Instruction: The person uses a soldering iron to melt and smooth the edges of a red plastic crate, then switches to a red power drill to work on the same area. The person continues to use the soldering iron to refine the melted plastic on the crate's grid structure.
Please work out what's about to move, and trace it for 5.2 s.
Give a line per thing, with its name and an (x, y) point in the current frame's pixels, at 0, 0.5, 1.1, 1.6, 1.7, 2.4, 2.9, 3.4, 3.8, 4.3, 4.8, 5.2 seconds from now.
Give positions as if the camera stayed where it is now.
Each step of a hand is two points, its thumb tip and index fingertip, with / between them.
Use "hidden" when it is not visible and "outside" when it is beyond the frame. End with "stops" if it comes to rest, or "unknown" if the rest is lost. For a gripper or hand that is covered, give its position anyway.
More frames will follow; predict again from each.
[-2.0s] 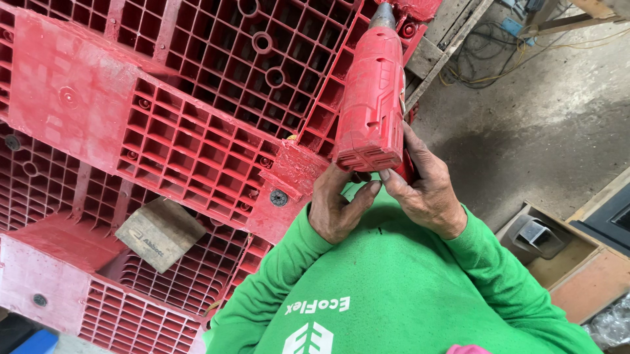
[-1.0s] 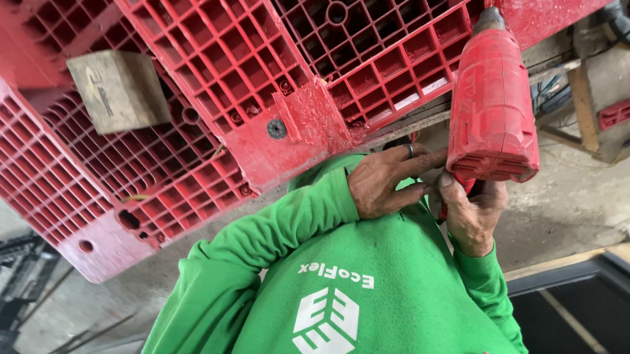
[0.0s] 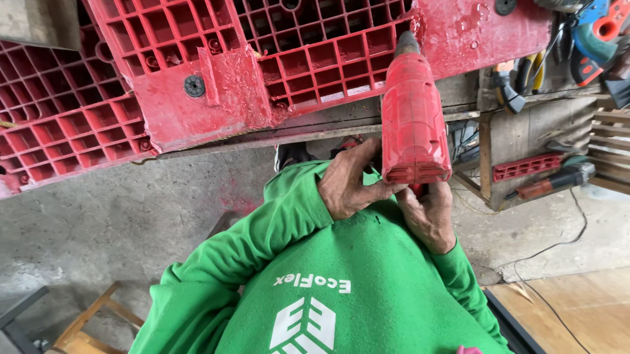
red heat gun: (413, 116) (409, 115) (410, 117) (406, 117) (403, 117) (391, 108) (390, 112) (394, 111) (395, 109) (413, 105) stops
left hand: (400, 188)/(396, 148) (398, 187)/(395, 152) (389, 187)/(389, 156) (390, 187)/(390, 156) (389, 188)/(390, 154) (387, 179)/(387, 156) (382, 180)/(385, 160) (384, 179)/(383, 164) (382, 179)/(385, 163) (394, 173)/(400, 157) stops
right hand: (400, 183)/(406, 167) (399, 179)/(403, 163) (399, 182)/(410, 162) (396, 182)/(406, 158) (394, 182)/(406, 152) (383, 181)/(411, 136) (385, 188)/(413, 138) (387, 187)/(416, 138) (386, 188)/(415, 139) (394, 180)/(430, 134) stops

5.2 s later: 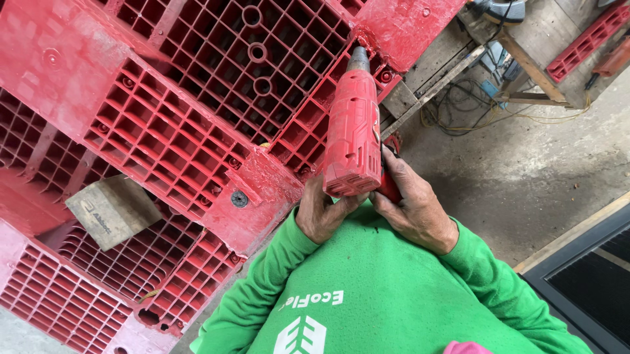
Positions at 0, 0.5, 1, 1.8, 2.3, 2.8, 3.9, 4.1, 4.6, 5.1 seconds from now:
red heat gun: (354, 128) (355, 128) (356, 124) (363, 131) (369, 136) (400, 124) (529, 125) (554, 136) outside outside
left hand: (365, 195)/(366, 177) (363, 196)/(368, 177) (357, 195)/(365, 176) (330, 128)/(314, 98) (329, 128)/(311, 99) (318, 130)/(299, 102) (299, 133)/(274, 111) (398, 139)/(391, 113) outside outside
right hand: (374, 196)/(381, 146) (376, 197)/(382, 147) (377, 194)/(382, 144) (378, 195)/(388, 146) (379, 201)/(392, 152) (407, 191)/(409, 169) (486, 212)/(511, 162) (531, 194)/(578, 164) outside outside

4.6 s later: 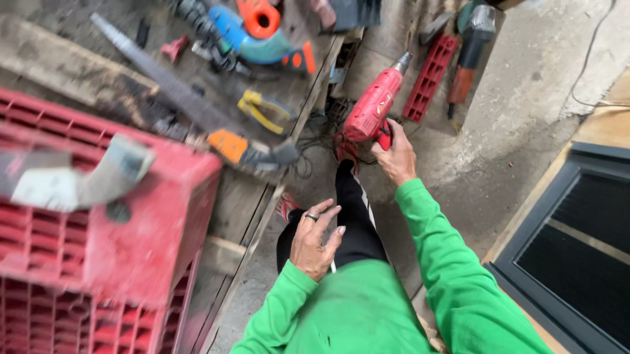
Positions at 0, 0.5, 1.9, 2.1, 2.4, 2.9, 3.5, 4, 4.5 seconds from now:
red heat gun: (375, 103) (386, 67) (274, 157) stops
green-handled soldering iron: (205, 29) (205, 29) hidden hidden (196, 287) (181, 273) (151, 251) (142, 255) (140, 253)
left hand: (341, 230)/(336, 207) (384, 149)/(380, 133) (75, 341)/(55, 337) (86, 326)/(85, 320) (96, 321)/(101, 321) (96, 318)/(108, 313) (104, 308)/(115, 309) (107, 306)/(119, 308) (111, 305)/(123, 309)
right hand: (375, 143)/(388, 118) (377, 98)/(395, 74) unknown

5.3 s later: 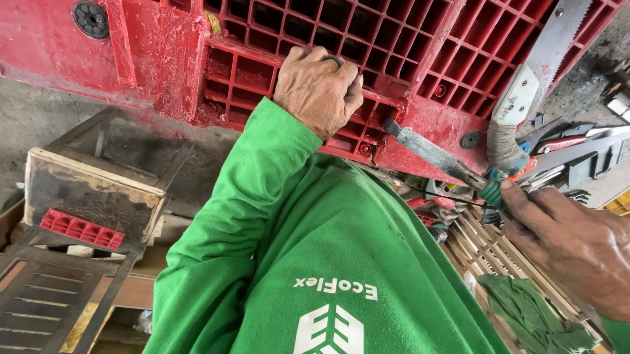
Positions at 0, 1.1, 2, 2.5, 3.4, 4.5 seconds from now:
green-handled soldering iron: (468, 177) (471, 172) (474, 166) (466, 181) (454, 191) (418, 197)
right hand: (508, 227)/(504, 183) (512, 227)/(509, 180) (517, 220)/(513, 175) (508, 235)/(506, 188) (472, 244)/(484, 206) (437, 235)/(417, 236)

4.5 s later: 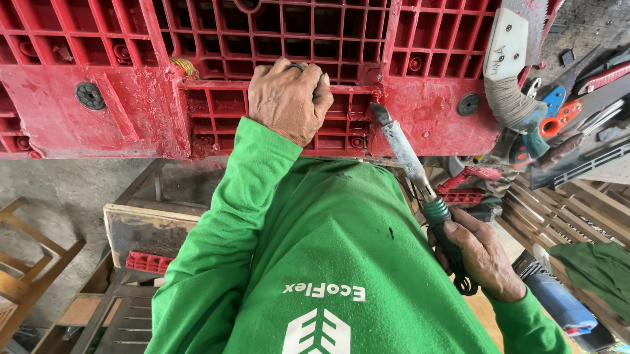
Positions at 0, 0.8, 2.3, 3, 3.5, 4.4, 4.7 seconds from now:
green-handled soldering iron: (423, 189) (437, 176) (453, 150) (470, 105) (471, 105) (459, 143) (442, 157)
right hand: (450, 225)/(433, 231) (473, 204)/(448, 220) (485, 199)/(484, 148) (571, 153)/(516, 91) (586, 156)/(520, 91) (507, 203)/(503, 136) (475, 228)/(480, 156)

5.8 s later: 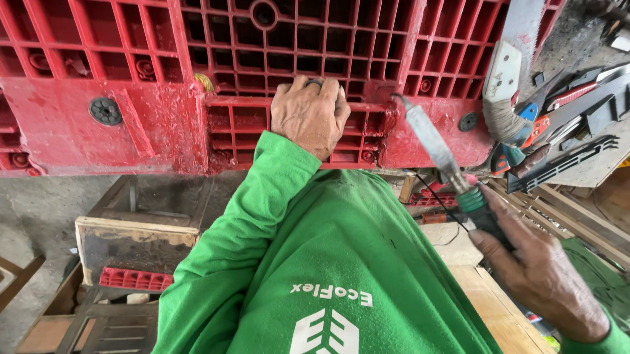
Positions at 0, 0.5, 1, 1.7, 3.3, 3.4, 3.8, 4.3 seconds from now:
green-handled soldering iron: (457, 179) (452, 183) (447, 200) (446, 202) (468, 173) (467, 170) (461, 151) hidden
left hand: (341, 96)/(330, 99) (344, 93)/(331, 96) (345, 94)/(334, 95) (346, 94)/(334, 99) (352, 90)/(338, 95) (351, 88)/(338, 94) (347, 102)/(336, 101) (362, 100)/(350, 97)
right hand: (474, 236)/(485, 185) (477, 237)/(482, 191) (483, 241)/(456, 226) (472, 239)/(458, 210) (521, 238)/(497, 187) (519, 246)/(500, 186) (516, 169)/(480, 143) unknown

